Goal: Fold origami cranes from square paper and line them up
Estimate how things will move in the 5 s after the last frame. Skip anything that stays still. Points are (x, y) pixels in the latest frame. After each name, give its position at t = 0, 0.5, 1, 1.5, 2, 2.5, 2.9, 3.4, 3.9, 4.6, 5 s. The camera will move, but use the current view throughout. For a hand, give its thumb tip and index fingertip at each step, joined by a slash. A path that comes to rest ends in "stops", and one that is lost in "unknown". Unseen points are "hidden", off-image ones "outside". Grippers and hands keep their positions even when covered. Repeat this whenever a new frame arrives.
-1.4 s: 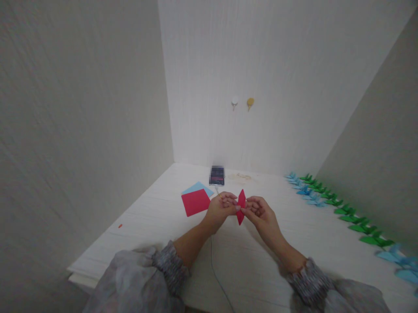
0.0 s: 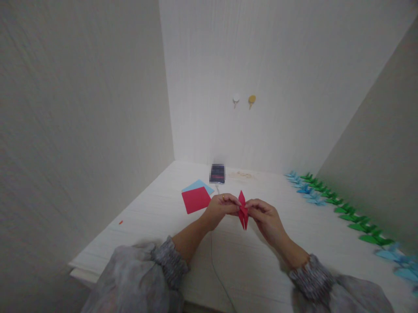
left hand: (241, 208)/(240, 205) (242, 210)/(239, 204) (240, 205)/(234, 197) (242, 208)/(238, 203) (243, 211)/(239, 203) (241, 208)/(238, 200) (242, 211)/(238, 203) (239, 204)/(239, 203) (241, 207)/(234, 197) (241, 204)/(239, 200) (240, 205)/(239, 198)

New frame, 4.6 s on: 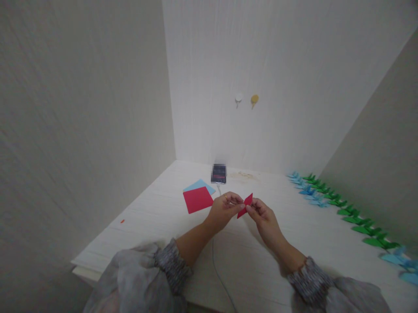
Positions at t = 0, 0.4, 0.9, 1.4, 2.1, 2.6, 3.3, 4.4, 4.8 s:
partly folded red origami crane: (246, 205) (244, 209) (245, 208) (245, 207) (243, 209) (243, 219) (239, 211) (247, 210) (246, 213)
left hand: (244, 206)/(242, 202) (244, 207)/(242, 200) (245, 207)/(242, 204) (246, 207)/(242, 202) (246, 207)/(244, 206) (249, 216)/(246, 216) (245, 209)/(241, 210) (245, 214)/(247, 204) (246, 213)/(245, 207)
right hand: (247, 206)/(245, 205) (246, 209)/(243, 207) (247, 209)/(245, 207) (246, 206)/(247, 208) (245, 207)/(246, 209) (245, 207)/(245, 213) (250, 203)/(248, 198) (251, 218)/(250, 206) (249, 213)/(249, 211)

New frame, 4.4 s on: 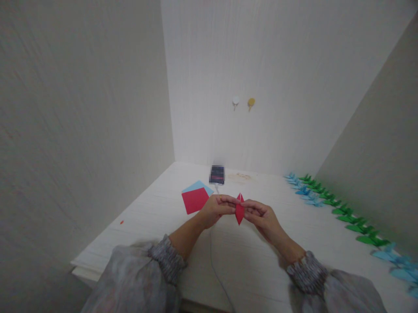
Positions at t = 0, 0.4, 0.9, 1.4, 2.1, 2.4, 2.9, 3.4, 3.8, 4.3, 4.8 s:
left hand: (237, 212)/(240, 203) (239, 211)/(238, 206) (237, 206)/(235, 206) (236, 204)/(235, 202) (237, 206)/(230, 199) (237, 206)/(235, 200) (237, 204)/(232, 207) (238, 205)/(232, 207) (238, 205)/(232, 209) (239, 207)/(232, 213) (236, 202)/(231, 205)
right hand: (244, 216)/(242, 205) (242, 211)/(242, 210) (241, 206)/(240, 208) (242, 205)/(241, 205) (240, 205)/(243, 204) (241, 204)/(241, 201) (239, 206)/(240, 206) (239, 205)/(240, 206) (240, 205)/(243, 205) (240, 204)/(244, 202) (238, 206)/(244, 202)

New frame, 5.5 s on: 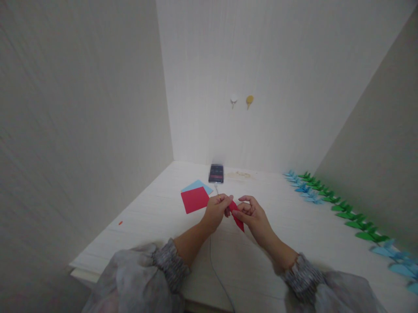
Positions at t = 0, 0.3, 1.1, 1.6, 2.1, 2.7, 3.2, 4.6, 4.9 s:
partly folded red origami crane: (236, 215) (238, 215) (242, 205) (236, 209) (240, 212) (240, 203) (239, 202) (233, 205) (234, 205)
left hand: (233, 196)/(231, 208) (233, 195)/(232, 209) (237, 199)/(235, 209) (236, 201)/(236, 206) (239, 206)/(231, 200) (245, 212)/(240, 206) (241, 207)/(236, 206) (234, 196)/(232, 199) (235, 196)/(231, 191)
right hand: (235, 211)/(241, 201) (236, 211)/(243, 201) (241, 209)/(238, 212) (241, 216)/(231, 206) (246, 216)/(237, 210) (243, 209)/(243, 211) (241, 208)/(243, 207) (235, 211)/(237, 216) (235, 211)/(238, 216)

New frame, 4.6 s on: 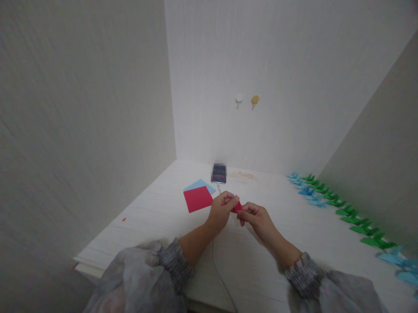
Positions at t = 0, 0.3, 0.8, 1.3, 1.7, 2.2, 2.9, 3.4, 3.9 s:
left hand: (238, 197)/(236, 200) (239, 197)/(235, 192) (244, 203)/(235, 193) (242, 201)/(235, 194) (237, 193)/(234, 191) (245, 207)/(240, 202) stops
right hand: (238, 212)/(241, 217) (239, 212)/(242, 217) (241, 212)/(243, 217) (240, 214)/(243, 219) (242, 210)/(245, 217) (242, 208)/(244, 212) (244, 212)/(245, 208) (245, 210)/(247, 208) (246, 208)/(246, 204)

